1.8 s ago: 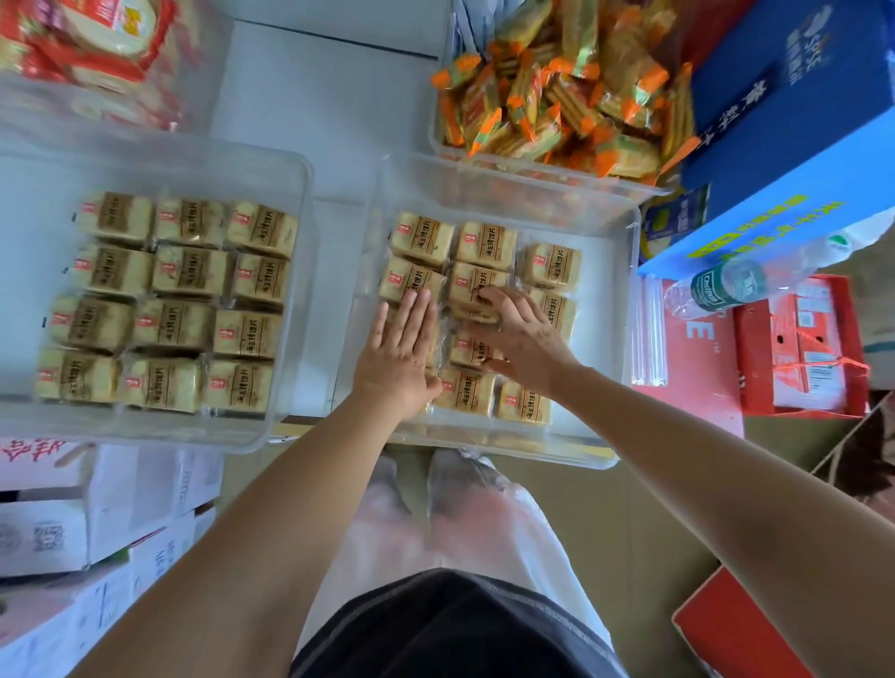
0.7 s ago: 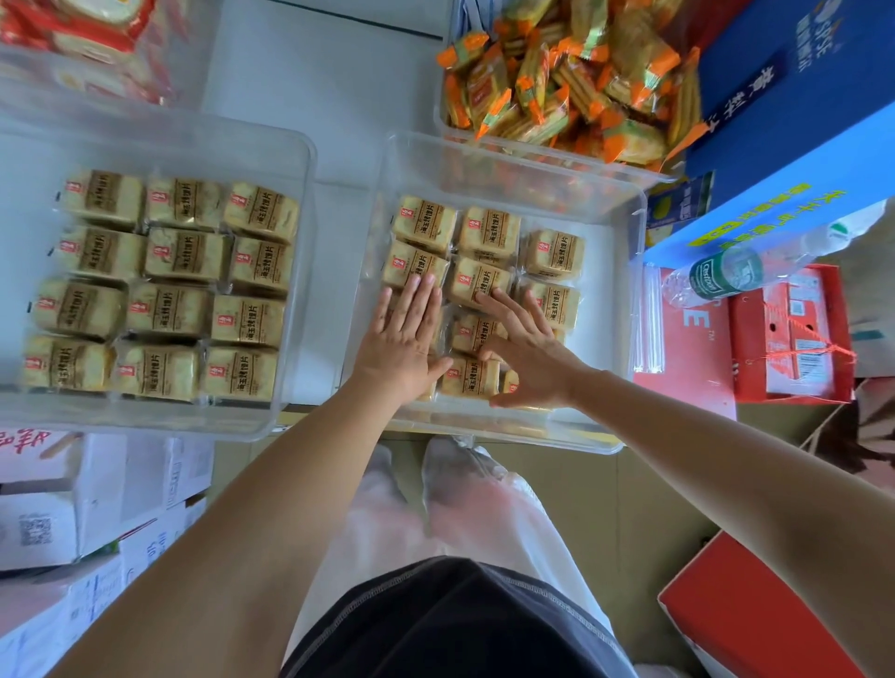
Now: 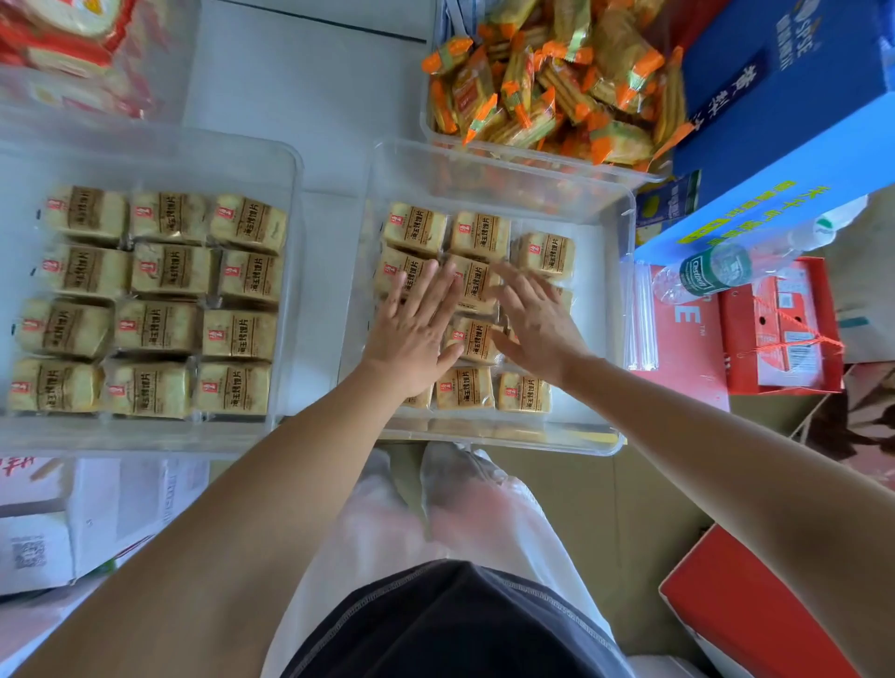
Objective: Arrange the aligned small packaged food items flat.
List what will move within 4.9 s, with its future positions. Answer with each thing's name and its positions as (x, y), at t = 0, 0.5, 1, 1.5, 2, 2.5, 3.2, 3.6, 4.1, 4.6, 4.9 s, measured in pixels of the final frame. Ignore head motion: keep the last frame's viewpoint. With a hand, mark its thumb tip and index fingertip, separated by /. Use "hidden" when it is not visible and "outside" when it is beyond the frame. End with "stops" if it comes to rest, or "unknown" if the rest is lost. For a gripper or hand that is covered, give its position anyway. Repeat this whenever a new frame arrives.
left hand: (467, 333)/(454, 266) (458, 332)/(462, 272) (458, 340)/(472, 279) (467, 366)/(484, 329) (462, 374)/(469, 311) (466, 383)/(473, 306) (479, 326)/(495, 269) (479, 312)/(489, 243) (480, 320)/(486, 247) (484, 341)/(507, 268) (493, 333)/(535, 290)
right hand: (489, 332)/(485, 294) (492, 317)/(481, 266) (479, 384)/(481, 368) (483, 401)/(475, 331) (483, 405)/(490, 325) (502, 362)/(537, 287) (544, 321)/(537, 255) (547, 306)/(553, 243) (532, 323)/(547, 241) (523, 346)/(523, 329) (529, 347)/(525, 330)

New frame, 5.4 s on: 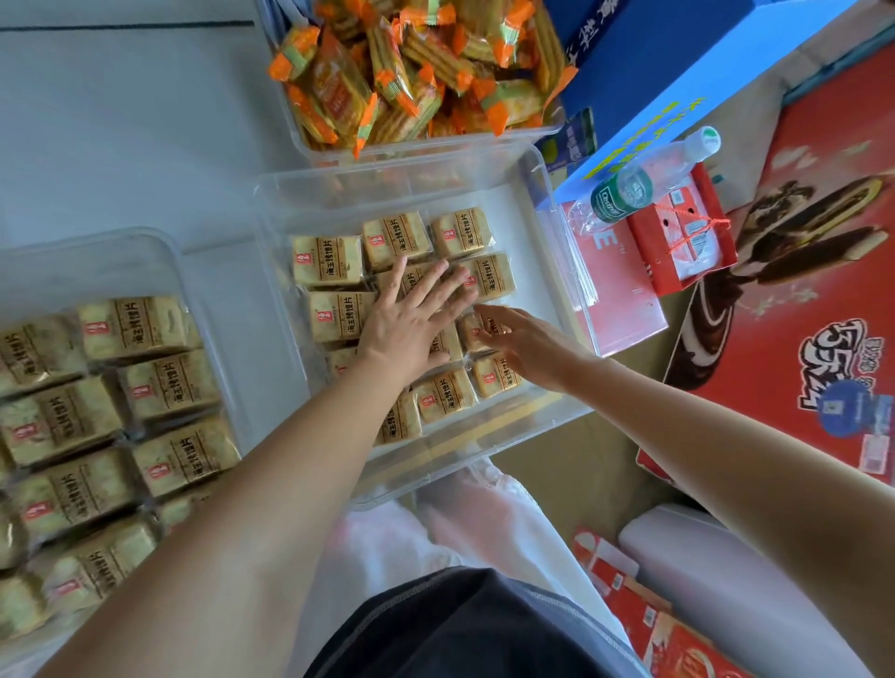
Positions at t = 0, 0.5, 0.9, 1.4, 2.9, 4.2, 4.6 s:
left hand: (459, 347)/(473, 278) (459, 345)/(470, 278) (430, 418)/(421, 320) (402, 349)/(391, 287) (336, 417)/(289, 363) (336, 403)/(274, 347) (334, 382)/(274, 329)
right hand: (506, 346)/(476, 329) (497, 364)/(488, 339) (480, 359)/(468, 347) (432, 386)/(412, 362) (410, 404)/(349, 387) (353, 324)/(313, 293) (354, 274)/(315, 248)

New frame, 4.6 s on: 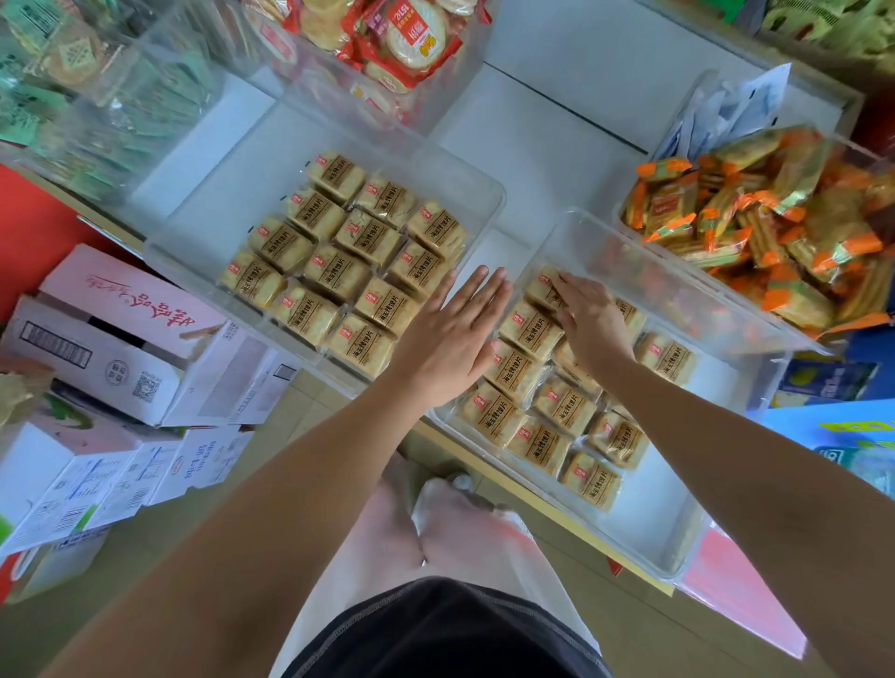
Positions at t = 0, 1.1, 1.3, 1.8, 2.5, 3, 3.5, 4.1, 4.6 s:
left hand: (499, 337)/(503, 278) (319, 259)/(331, 208) (320, 240)/(334, 203) (371, 225)/(395, 187) (360, 229)/(388, 189) (335, 297)/(374, 233) (325, 304)/(372, 235) (256, 179)/(276, 131) (250, 177)/(269, 132)
right hand: (564, 311)/(559, 275) (370, 248)/(404, 200) (377, 243)/(400, 201) (406, 222)/(430, 200) (404, 236)/(432, 200) (376, 262)/(413, 236) (380, 267)/(408, 232) (288, 300)/(315, 246) (254, 272)/(286, 220)

